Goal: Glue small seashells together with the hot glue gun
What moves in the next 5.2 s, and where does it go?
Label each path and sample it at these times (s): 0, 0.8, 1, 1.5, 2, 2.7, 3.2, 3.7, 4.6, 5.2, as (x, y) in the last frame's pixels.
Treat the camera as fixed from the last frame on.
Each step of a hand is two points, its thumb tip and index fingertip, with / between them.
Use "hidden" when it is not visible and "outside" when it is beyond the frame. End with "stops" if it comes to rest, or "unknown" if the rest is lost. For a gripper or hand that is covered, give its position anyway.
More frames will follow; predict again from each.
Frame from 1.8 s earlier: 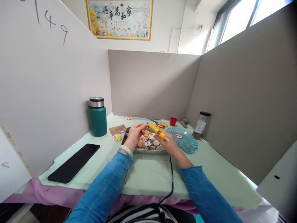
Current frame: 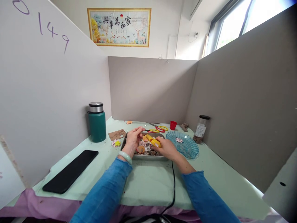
yellow hot glue gun: (154, 142) (149, 150) stops
small shiny white shell piece: (144, 127) (145, 128) (146, 128) (146, 128) (147, 129) (149, 130) (149, 131) (150, 131) (153, 133) (153, 134)
small brownish seashell: hidden hidden hidden hidden (154, 138) (161, 132) (160, 132) (161, 132) (158, 132) (156, 134)
left hand: (143, 128)/(143, 128) (145, 128)/(145, 129) (146, 129)/(146, 129) (146, 129)/(145, 130) (147, 130)/(146, 130) (149, 131)/(148, 132) (150, 132)/(149, 132) (150, 132)/(149, 132) (153, 135)/(153, 135) (154, 134)/(154, 136)
right hand: (152, 147)/(154, 142) (156, 141)/(154, 142) (150, 143)/(149, 143) (149, 139)/(149, 140) (155, 141)/(153, 140) (161, 136)/(159, 133) (161, 132)/(160, 130) (163, 132)/(161, 128) (161, 130)/(159, 129) (159, 132)/(157, 133)

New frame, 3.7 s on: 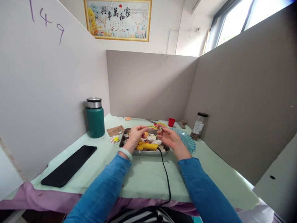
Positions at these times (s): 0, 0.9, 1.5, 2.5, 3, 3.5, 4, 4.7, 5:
small brownish seashell: (160, 129) (157, 129) (155, 131) (154, 132) (154, 131) (154, 132) (154, 133) stops
left hand: (149, 128)/(148, 129) (152, 131)/(151, 132) (152, 130)/(152, 132) (152, 130)/(152, 134) (153, 131)/(153, 129) (152, 132)/(152, 133) (150, 132)/(151, 132) stops
right hand: (162, 128)/(160, 124) (160, 127)/(158, 125) (157, 129)/(156, 130) (155, 131)/(155, 133) (155, 130)/(155, 133) (155, 130)/(155, 133) (155, 129)/(154, 133) (155, 130)/(153, 133) (154, 131)/(153, 132)

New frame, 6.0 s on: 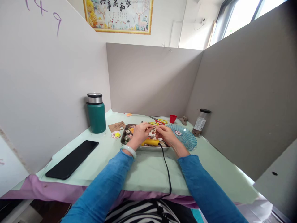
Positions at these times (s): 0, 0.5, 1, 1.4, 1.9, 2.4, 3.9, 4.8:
right hand: (157, 128)/(155, 131) (157, 128)/(155, 125) (155, 130)/(156, 125) (154, 129)/(154, 126) (154, 130)/(154, 127) (154, 130)/(154, 126) (154, 129)/(153, 126) (155, 127)/(152, 125)

